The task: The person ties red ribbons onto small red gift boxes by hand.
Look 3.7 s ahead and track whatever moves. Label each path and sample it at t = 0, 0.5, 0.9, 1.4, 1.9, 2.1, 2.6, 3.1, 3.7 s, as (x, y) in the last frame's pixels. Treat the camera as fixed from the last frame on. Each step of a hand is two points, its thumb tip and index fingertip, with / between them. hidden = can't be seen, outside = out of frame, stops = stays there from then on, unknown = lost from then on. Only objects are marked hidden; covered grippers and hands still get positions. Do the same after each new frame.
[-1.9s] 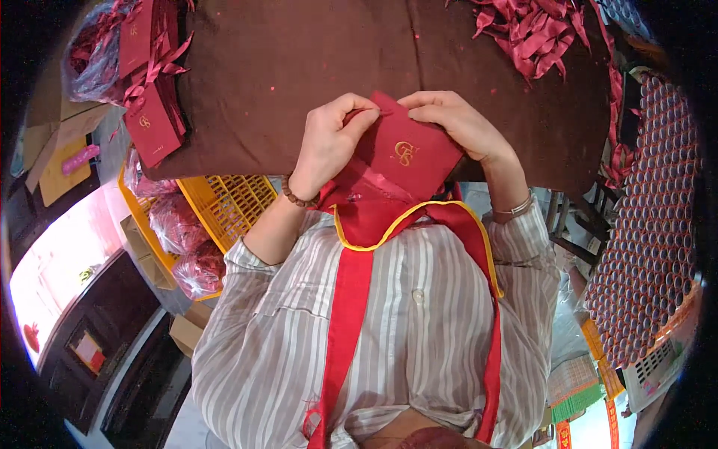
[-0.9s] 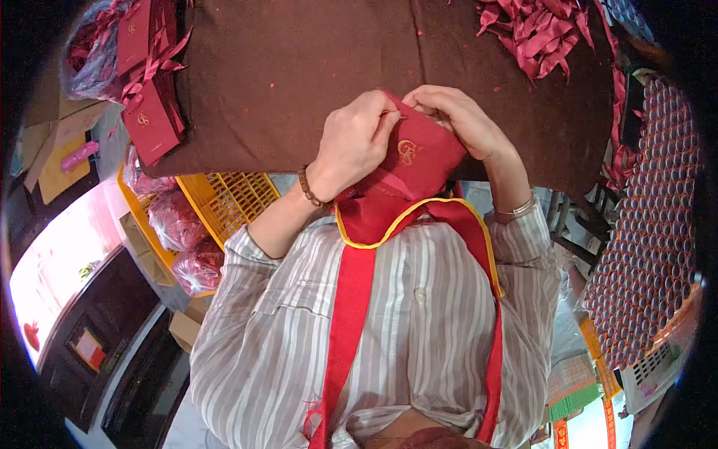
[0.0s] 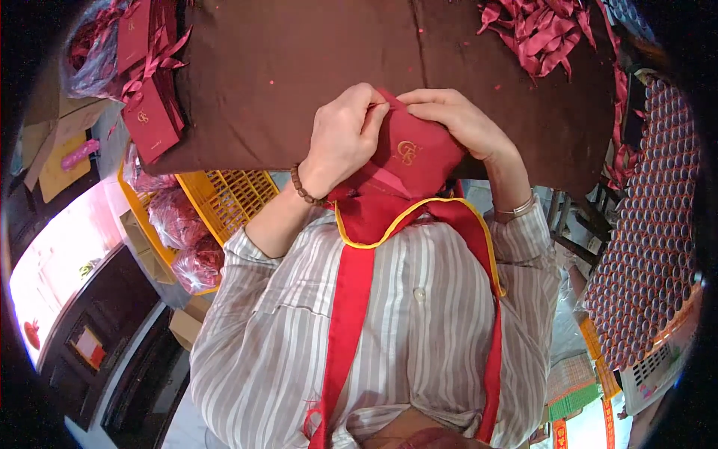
small red gift bag with gold logo: (404, 157) (406, 153) (410, 161) (412, 161) stops
red satin ribbon: (381, 176) (379, 167) (380, 172) (391, 180) (396, 182) (398, 184) (403, 183) (404, 184) hidden
left hand: (384, 105)/(379, 103) (359, 101)/(354, 101) (365, 109)/(360, 107) (384, 119)/(378, 118) (391, 139)/(389, 135) (390, 134)/(388, 134) (392, 149)/(392, 144) (397, 134)/(399, 128) (387, 130)/(390, 125)
right hand: (412, 111)/(393, 106) (405, 105)/(389, 103) (404, 116)/(386, 110) (408, 114)/(393, 116) (407, 119)/(401, 111) (412, 122)/(405, 111) (416, 125)/(407, 118) (423, 123)/(411, 122) (401, 124)/(393, 118)

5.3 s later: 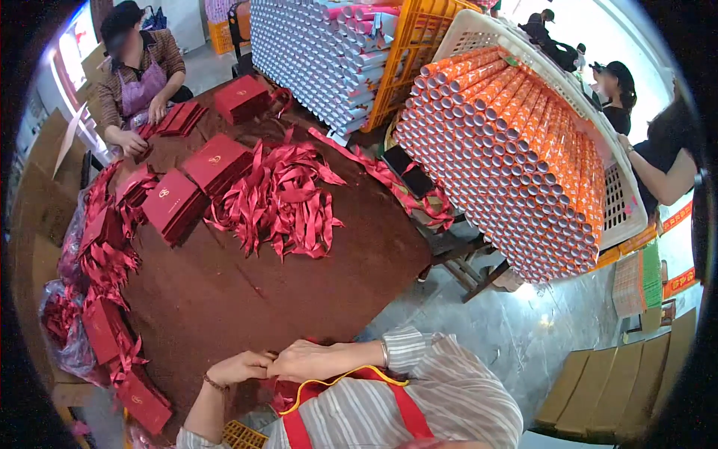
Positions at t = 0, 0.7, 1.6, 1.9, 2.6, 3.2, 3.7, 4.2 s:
small red gift bag with gold logo: (289, 387) (294, 384) (298, 355) (293, 350) (284, 358) (290, 356) stops
red satin ribbon: (278, 395) hidden (264, 319) (253, 318) (256, 321) (264, 325) (283, 325) (285, 310)
left hand: (267, 376)/(274, 376) (276, 368)/(282, 368) (234, 307)/(240, 310) (230, 302)/(230, 297) (271, 342)/(272, 332) (274, 337)/(272, 330) (271, 338)/(269, 329) (272, 328)/(269, 325)
right hand: (283, 379)/(277, 374) (281, 375)/(279, 371) (284, 327)/(278, 327) (283, 324)/(278, 320) (288, 348)/(273, 326) (311, 334)/(298, 329) (306, 321)/(298, 312) (296, 309)/(295, 299)

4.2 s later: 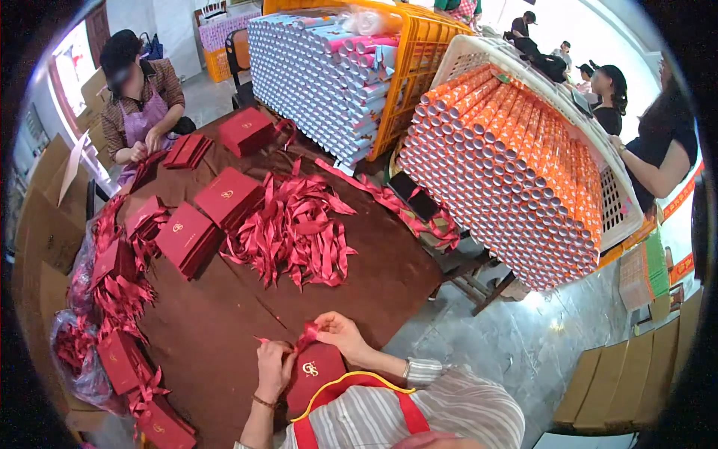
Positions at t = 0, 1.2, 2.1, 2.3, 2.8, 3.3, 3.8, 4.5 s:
small red gift bag with gold logo: (313, 376) (273, 374) (274, 373) (277, 364) (291, 387) stops
red satin ribbon: (305, 337) (253, 338) (206, 379) (206, 370) (266, 375) (269, 386) (271, 374) (277, 370)
left hand: (293, 354)/(291, 351) (241, 352)/(233, 345) (196, 390)/(183, 384) (196, 393)/(192, 389) (258, 356)/(257, 353) (275, 363)/(276, 360) (265, 359)/(267, 359) (277, 364)/(279, 364)
right hand: (317, 335)/(315, 325) (314, 361)/(307, 351) (280, 348)/(271, 329) (284, 340)/(273, 322) (290, 368)/(272, 347) (300, 380)/(290, 364) (295, 377)/(291, 366) (290, 370)/(289, 364)

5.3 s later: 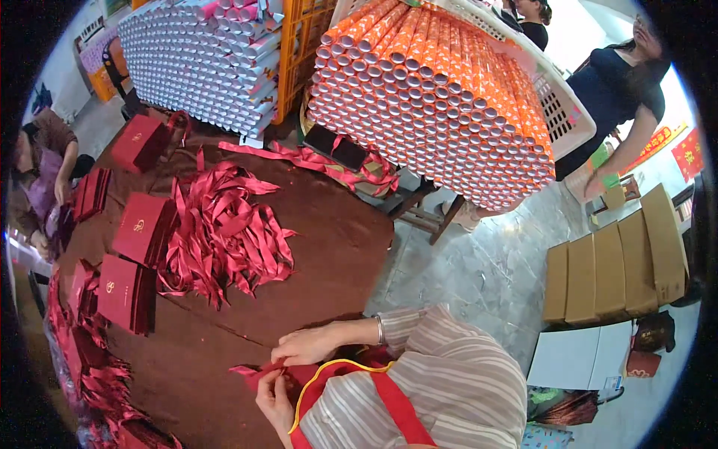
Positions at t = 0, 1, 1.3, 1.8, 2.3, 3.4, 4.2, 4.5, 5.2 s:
small red gift bag with gold logo: (287, 384) (304, 376) (306, 380) (307, 374) (297, 385) (300, 404) (312, 407) (322, 405) (315, 399)
red satin ribbon: (267, 370) (270, 384) (274, 393) (276, 384) (270, 392) (284, 413) (308, 415) (331, 414) (294, 379)
left hand: (281, 377)/(279, 371) (289, 372)/(286, 369) (294, 368)/(290, 367) (303, 366)/(298, 363) (294, 368)/(290, 367) (277, 393)/(278, 393) (293, 387)/(293, 390) (299, 387)/(299, 388) (248, 348)/(246, 334)
right hand: (287, 368)/(281, 366) (304, 347)/(298, 346) (307, 359)/(301, 354) (311, 352)/(308, 348) (303, 364)/(298, 357) (295, 392)/(286, 387) (306, 387)/(298, 385) (314, 385)/(309, 383) (313, 381)/(304, 377)

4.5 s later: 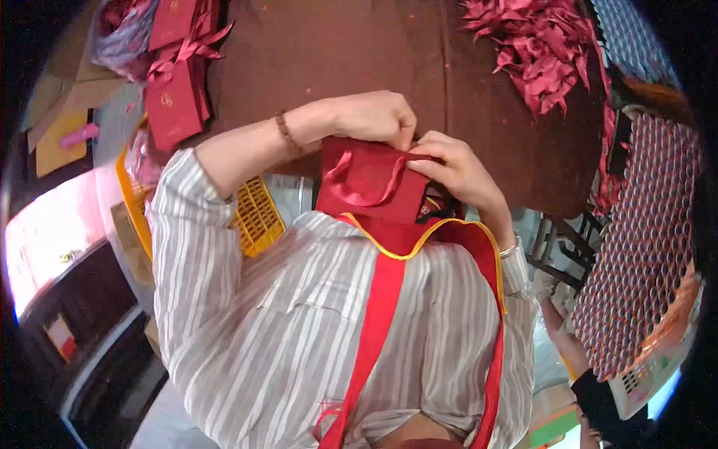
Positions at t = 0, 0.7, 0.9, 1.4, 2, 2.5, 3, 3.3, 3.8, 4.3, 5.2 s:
small red gift bag with gold logo: (372, 182) (374, 171) (381, 166) (390, 165) (390, 159) (420, 138) (494, 145) (423, 119) (425, 126) stops
red satin ribbon: (365, 198) (398, 138) (400, 134) (407, 134) (414, 129) (446, 103) (464, 90) (473, 83) (482, 84) (482, 84) hidden
red satin ribbon: hidden hidden hidden hidden hidden hidden hidden hidden hidden (566, 15) (465, 38)
left hand: (402, 146)/(396, 148) (456, 68)/(461, 65) (376, 102)/(377, 109) (381, 89)/(387, 86) (383, 70)/(377, 47) (371, 49)/(377, 39) (438, 122)/(443, 99) (381, 128)/(374, 96) (485, 61)/(486, 45) outside outside
right hand: (415, 166)/(410, 159) (414, 163)/(412, 150) (421, 159)/(420, 144) (432, 167)/(432, 148) (433, 172)/(437, 152) (464, 152)/(478, 134) (509, 161)/(510, 126) (512, 144)/(516, 129) (493, 143)/(492, 134) (505, 138)/(502, 129) (432, 87)/(429, 58)

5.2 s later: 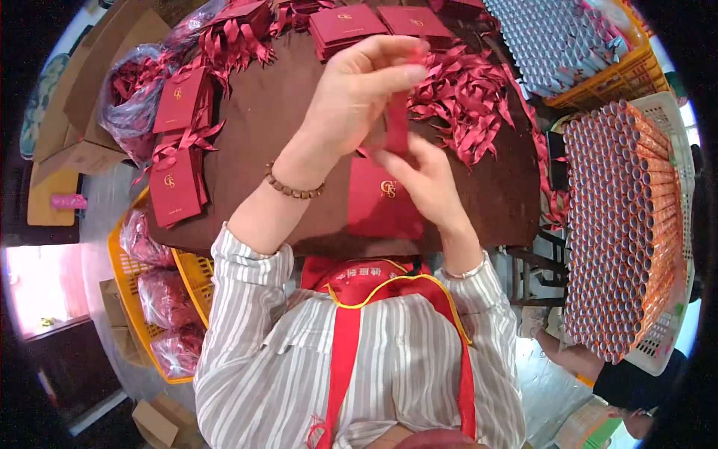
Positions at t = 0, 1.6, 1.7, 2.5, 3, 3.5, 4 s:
small red gift bag with gold logo: (385, 198) (379, 242) stops
red satin ribbon: (397, 121) (317, 198) (317, 198) (311, 196) (307, 197) (313, 198) (316, 196)
left hand: (415, 68)/(421, 47) (363, 213)/(360, 211) (364, 213)/(360, 212) (373, 210)/(366, 211) (366, 203)/(362, 200) (374, 210)/(372, 207) (363, 199)/(364, 198)
right hand: (382, 161)/(378, 141) (391, 209)/(389, 198) (391, 210)/(388, 199) (388, 214)/(376, 209) (388, 214)/(376, 208) (390, 209)/(377, 206) (390, 208)/(378, 207)

